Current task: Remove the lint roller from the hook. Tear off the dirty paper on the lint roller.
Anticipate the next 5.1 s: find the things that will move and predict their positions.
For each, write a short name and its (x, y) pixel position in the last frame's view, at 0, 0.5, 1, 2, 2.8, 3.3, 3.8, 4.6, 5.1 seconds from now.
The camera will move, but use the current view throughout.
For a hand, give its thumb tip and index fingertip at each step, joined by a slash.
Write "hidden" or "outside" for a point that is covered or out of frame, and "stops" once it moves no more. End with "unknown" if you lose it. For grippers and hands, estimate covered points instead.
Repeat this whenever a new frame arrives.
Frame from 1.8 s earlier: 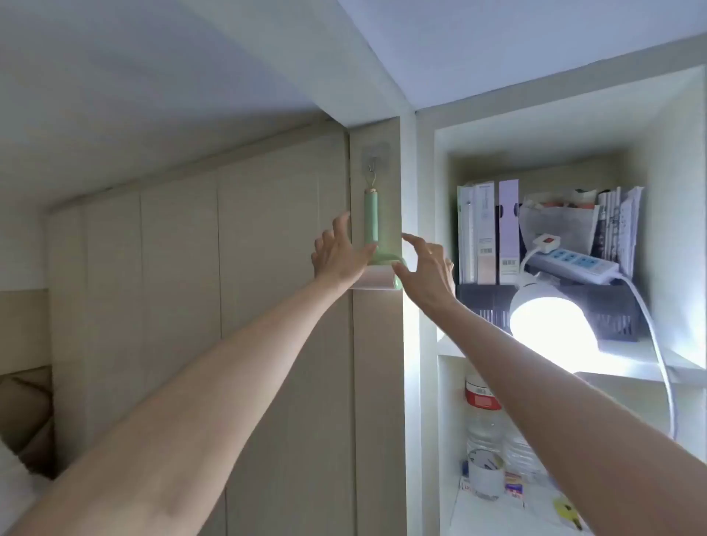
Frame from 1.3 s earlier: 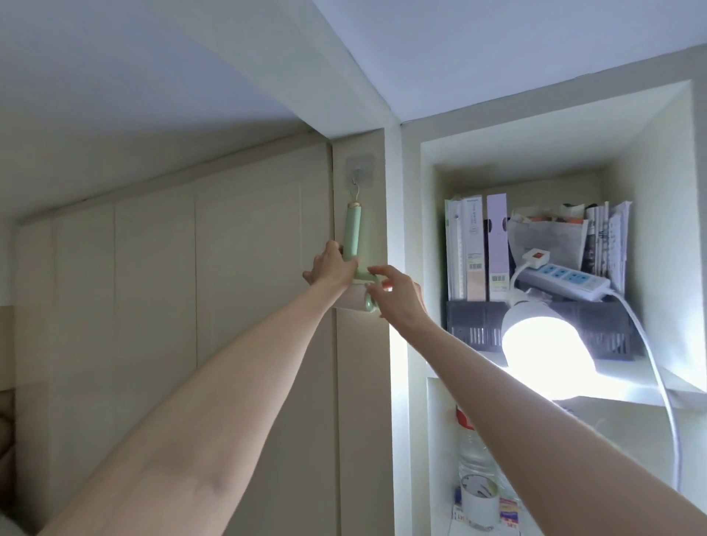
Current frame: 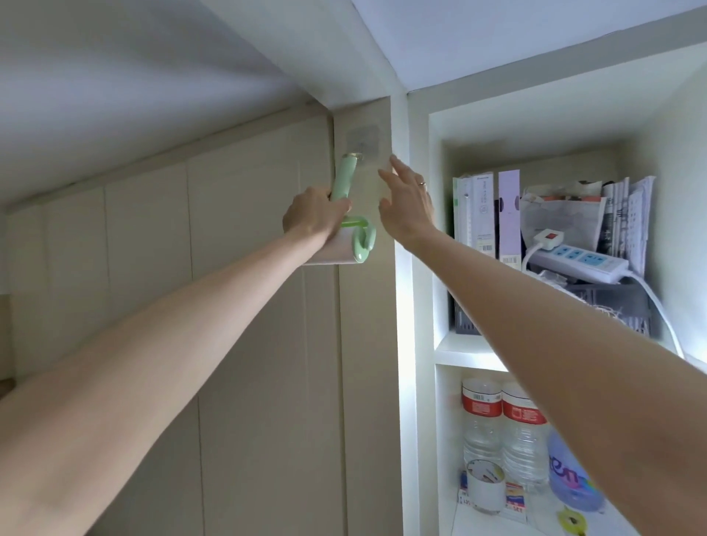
green lint roller: (340, 219) (329, 210) (345, 329) outside outside outside outside outside outside
used white adhesive sheet: (336, 248) (330, 236) (292, 290) outside outside outside outside outside outside
left hand: (345, 199)/(341, 210) (334, 187)/(332, 193) (349, 341)/(346, 321) outside/(230, 535) outside outside outside outside outside
right hand: (390, 202)/(382, 169) (386, 212)/(383, 178) (362, 340)/(349, 304) outside/(364, 463) outside/(279, 535) outside outside outside outside

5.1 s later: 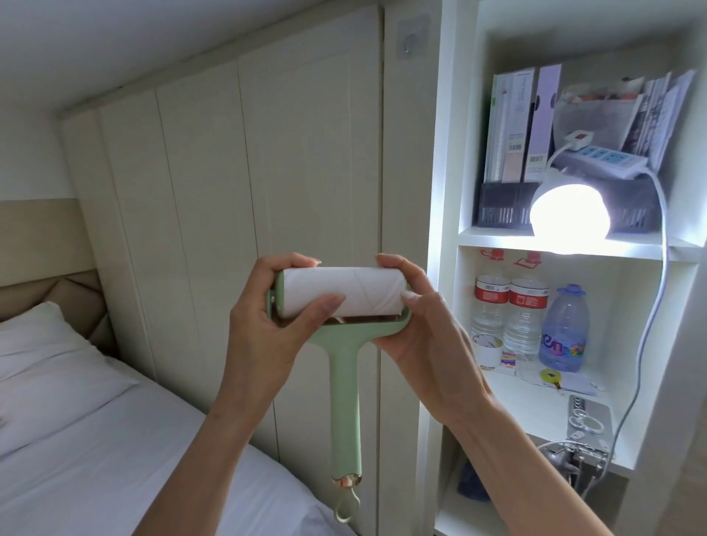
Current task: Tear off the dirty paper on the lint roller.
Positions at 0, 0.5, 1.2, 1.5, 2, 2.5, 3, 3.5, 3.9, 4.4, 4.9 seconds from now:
green lint roller: (342, 337) (341, 341) (344, 337) (342, 339) (344, 339) (341, 340) (336, 337) (325, 331) (332, 342) (345, 343) (346, 347)
used white adhesive sheet: (344, 291) (341, 292) (353, 291) (346, 293) (345, 294) (346, 295) (339, 292) (327, 285) (334, 294) (347, 299) (348, 301)
left hand: (339, 295)/(315, 264) (333, 291)/(311, 265) (356, 304)/(322, 257) (344, 306)/(313, 262) (345, 308)/(314, 264) (346, 305)/(313, 261) (337, 301)/(308, 260) (308, 273)/(293, 252) (316, 283)/(304, 270) (344, 330)/(323, 271) (333, 321)/(316, 285)
right hand: (397, 294)/(370, 265) (396, 286)/(369, 267) (405, 285)/(386, 265) (401, 295)/(391, 275) (399, 307)/(392, 278) (404, 298)/(389, 276) (395, 293)/(379, 270) (367, 315)/(391, 253) (382, 300)/(392, 279) (414, 290)/(414, 294) (425, 295)/(422, 298)

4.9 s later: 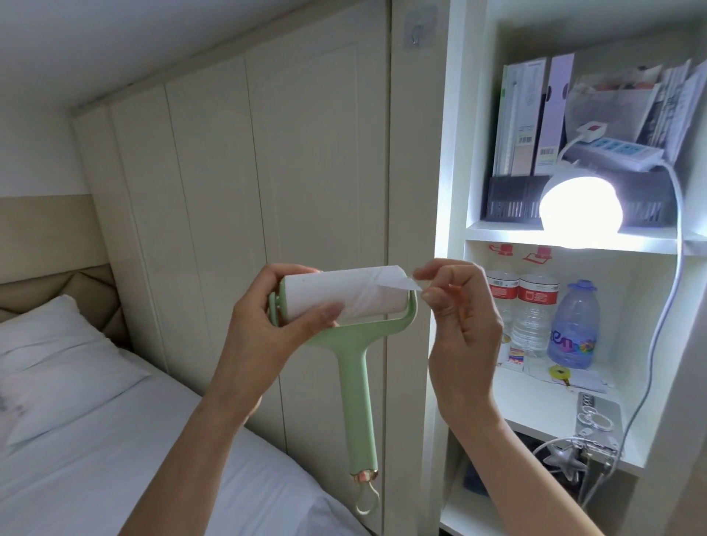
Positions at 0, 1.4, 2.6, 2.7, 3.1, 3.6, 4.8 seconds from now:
green lint roller: (349, 338) (332, 361) (353, 356) (347, 353) (338, 346) stops
used white adhesive sheet: (351, 293) (343, 322) (348, 318) (349, 314) (346, 309) (351, 306) (355, 311)
left hand: (337, 312)/(320, 278) (306, 276)/(296, 321) (344, 334)/(361, 337) (338, 333)/(361, 336) (361, 345)/(362, 340) (360, 343)/(353, 335) (361, 347)/(358, 325)
right hand: (429, 288)/(426, 290) (390, 319)/(379, 304) (385, 308)/(390, 315) (390, 309)/(389, 306) (374, 311)/(376, 306) (375, 316)/(380, 319) (394, 303)/(398, 317)

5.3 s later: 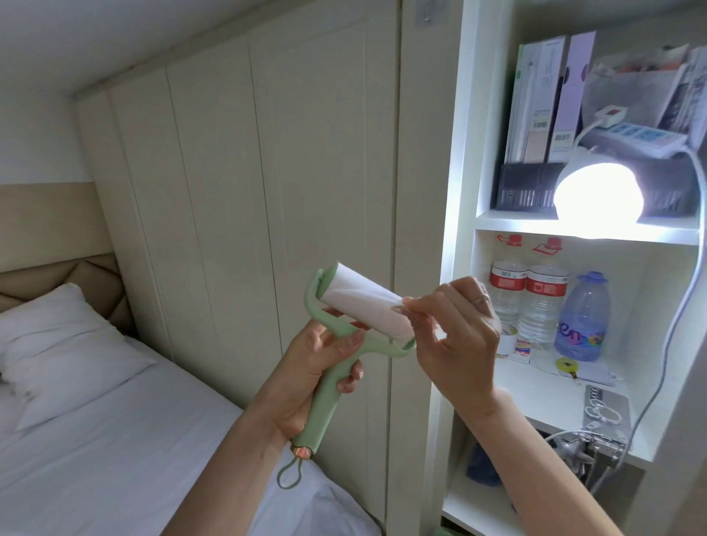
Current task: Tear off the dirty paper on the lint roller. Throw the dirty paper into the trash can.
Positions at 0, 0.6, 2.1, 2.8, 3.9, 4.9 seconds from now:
green lint roller: (349, 336) (333, 329) (318, 335) (323, 336) (417, 383) (468, 467)
used white adhesive sheet: (369, 303) (354, 295) (358, 292) (413, 308) (530, 432) (520, 503)
left hand: (369, 339)/(370, 314) (351, 327)/(352, 306) (330, 322)/(333, 329) (334, 324)/(336, 328) (429, 376)/(426, 376) (468, 449)/(475, 469)
right hand: (422, 293)/(419, 311) (393, 312)/(394, 332) (421, 296)/(427, 309) (459, 288)/(472, 293) (493, 404)/(491, 409) (523, 509)/(503, 489)

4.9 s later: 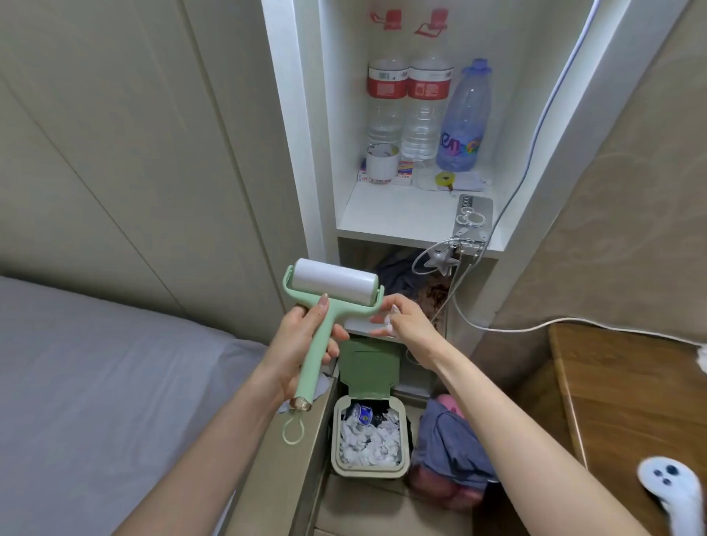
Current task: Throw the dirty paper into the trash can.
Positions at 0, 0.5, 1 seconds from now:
green lint roller: (329, 312) (330, 343) (330, 375)
left hand: (328, 294)/(338, 312) (328, 332)/(338, 350) (338, 399)/(340, 390)
right hand: (394, 324)/(376, 313) (392, 362)/(385, 364) (407, 388)/(394, 381)

